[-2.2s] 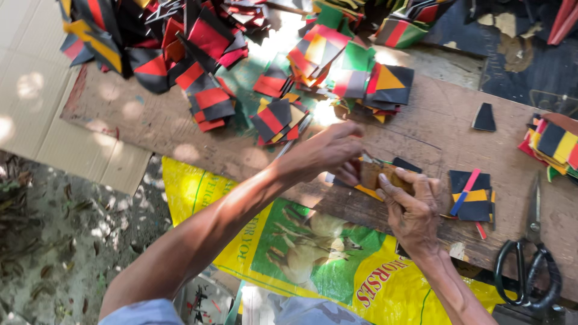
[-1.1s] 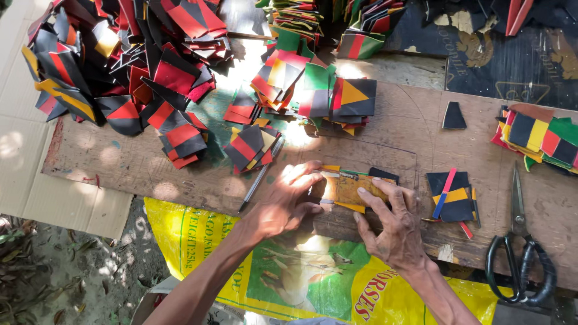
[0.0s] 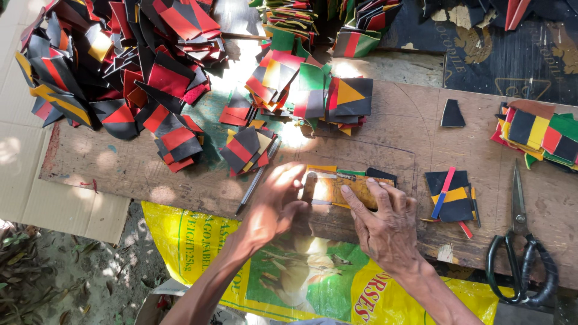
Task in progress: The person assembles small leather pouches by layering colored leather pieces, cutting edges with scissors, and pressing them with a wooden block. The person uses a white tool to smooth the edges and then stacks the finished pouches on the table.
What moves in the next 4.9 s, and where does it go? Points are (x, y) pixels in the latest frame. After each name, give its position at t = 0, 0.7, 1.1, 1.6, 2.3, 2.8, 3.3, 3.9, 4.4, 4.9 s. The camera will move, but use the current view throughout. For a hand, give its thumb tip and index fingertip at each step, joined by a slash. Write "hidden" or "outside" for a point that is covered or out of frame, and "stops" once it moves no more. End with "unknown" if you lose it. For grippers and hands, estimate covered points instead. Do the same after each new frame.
left hand: (301, 205)/(303, 169) (300, 200)/(295, 169) (299, 203)/(295, 172) (305, 201)/(306, 181) (310, 198)/(307, 189) (309, 198)/(316, 186) (340, 216)/(372, 194) (339, 213)/(371, 191) (342, 201)/(357, 178) (338, 200)/(350, 180)
right hand: (354, 215)/(345, 190) (355, 214)/(346, 192) (354, 213)/(347, 192) (356, 213)/(348, 193) (358, 213)/(348, 192) (357, 212)/(348, 193) (408, 210)/(413, 177) (382, 208)/(379, 187) (366, 211)/(376, 183) (367, 214)/(375, 189)

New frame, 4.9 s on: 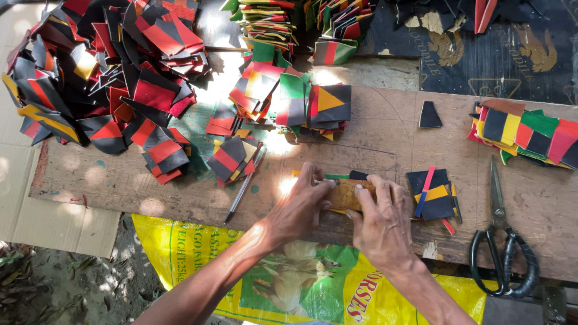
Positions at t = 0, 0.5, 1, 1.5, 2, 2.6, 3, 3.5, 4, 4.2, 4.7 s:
white-capped ballpoint pen: (246, 183) (246, 183) (274, 189) (417, 198) (416, 214) (422, 205) (419, 201) (422, 203) (420, 174) (420, 172) (418, 162)
left hand: (326, 204)/(335, 184) (279, 184)/(279, 166) (254, 191)/(258, 198) (377, 204)/(378, 201) (372, 207)/(377, 208) (384, 207)/(390, 205) (384, 201)/(402, 199) (386, 200)/(395, 202) (385, 186)/(398, 182) (387, 186)/(393, 182) (391, 173)/(391, 174)
right hand: (353, 216)/(359, 192) (343, 223)/(321, 183) (326, 213)/(323, 187) (313, 227)/(306, 199) (315, 221)/(315, 196) (318, 221)/(317, 196) (319, 221)/(318, 195) (321, 223)/(319, 196) (322, 221)/(319, 193) stops

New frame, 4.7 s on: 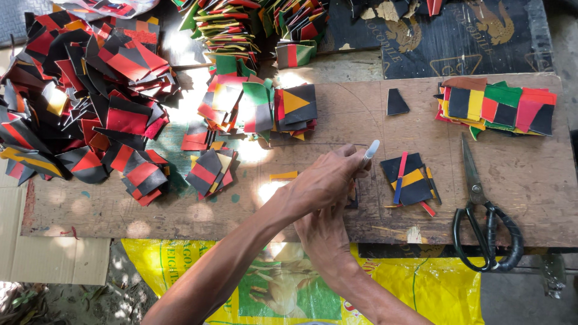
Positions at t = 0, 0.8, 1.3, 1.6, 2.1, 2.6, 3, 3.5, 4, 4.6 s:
brown rectangular wooden template block: hidden (326, 191) (317, 194) stops
white-capped ballpoint pen: (368, 155) (314, 163) (288, 163) (275, 167) (237, 169) (245, 168) (300, 174) (247, 191) (251, 195) (250, 198)
left hand: (362, 167)/(365, 167) (319, 181)/(323, 169) (296, 177)/(299, 169) (294, 192)/(288, 174) (257, 173)/(260, 174) (255, 170)/(266, 175) (297, 184)/(299, 172) (265, 185)/(266, 181) (265, 193)/(268, 186) (263, 197)/(268, 192)
right hand: (304, 223)/(298, 194) (310, 221)/(299, 193) (310, 224)/(295, 192) (311, 226)/(292, 191) (314, 225)/(290, 190) (314, 226)/(288, 189) (311, 224)/(301, 200) (313, 229)/(286, 188) stops

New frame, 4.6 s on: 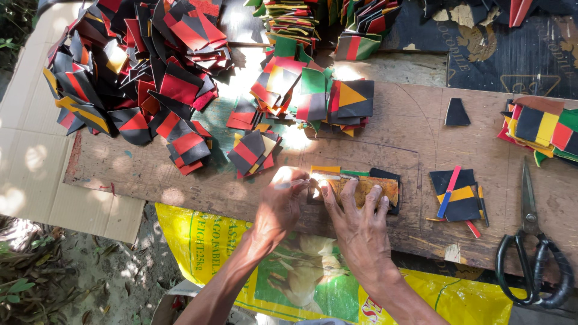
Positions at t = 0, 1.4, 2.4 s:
white-capped ballpoint pen: (290, 184) (304, 195) (324, 193)
left hand: (303, 185)/(308, 182) (302, 202)/(315, 194) (325, 204)/(331, 195)
right hand: (345, 220)/(328, 182) (346, 229)/(326, 185) (366, 217)/(342, 191)

